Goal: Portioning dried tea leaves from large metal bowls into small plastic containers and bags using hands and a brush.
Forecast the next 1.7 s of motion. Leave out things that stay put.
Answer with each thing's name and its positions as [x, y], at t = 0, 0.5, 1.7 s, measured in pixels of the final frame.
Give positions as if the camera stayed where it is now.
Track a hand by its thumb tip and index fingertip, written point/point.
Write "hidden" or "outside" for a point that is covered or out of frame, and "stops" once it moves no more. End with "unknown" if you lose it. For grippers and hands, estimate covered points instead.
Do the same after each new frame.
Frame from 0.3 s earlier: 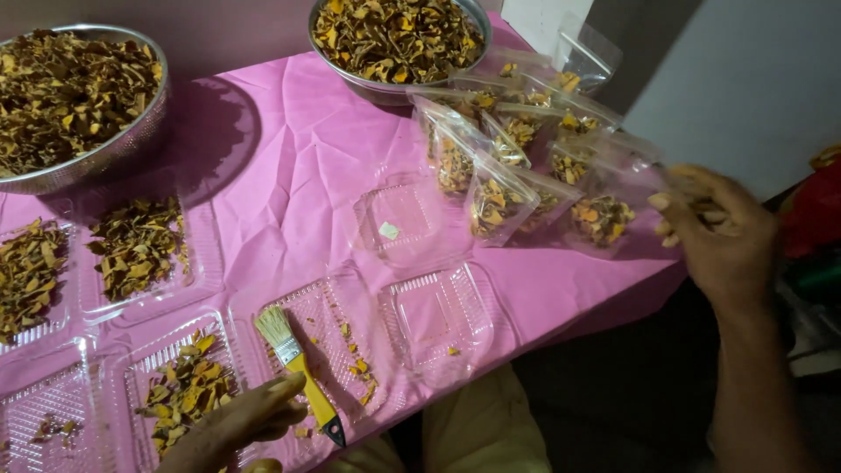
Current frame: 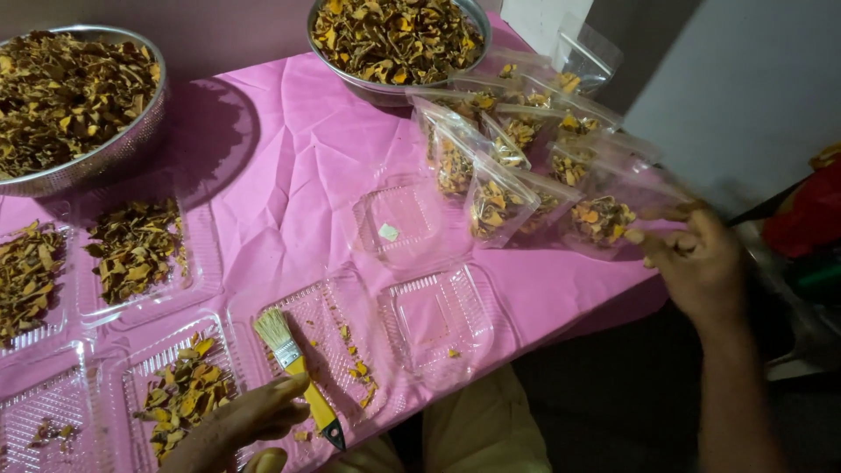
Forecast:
empty clear plastic clamshell container: [419, 273] [419, 273] [297, 288]
left hand: [305, 376]/[295, 401] outside [91, 238]/[99, 194]
right hand: [637, 235]/[664, 222] [523, 317]/[520, 289] [398, 275]/[385, 250]

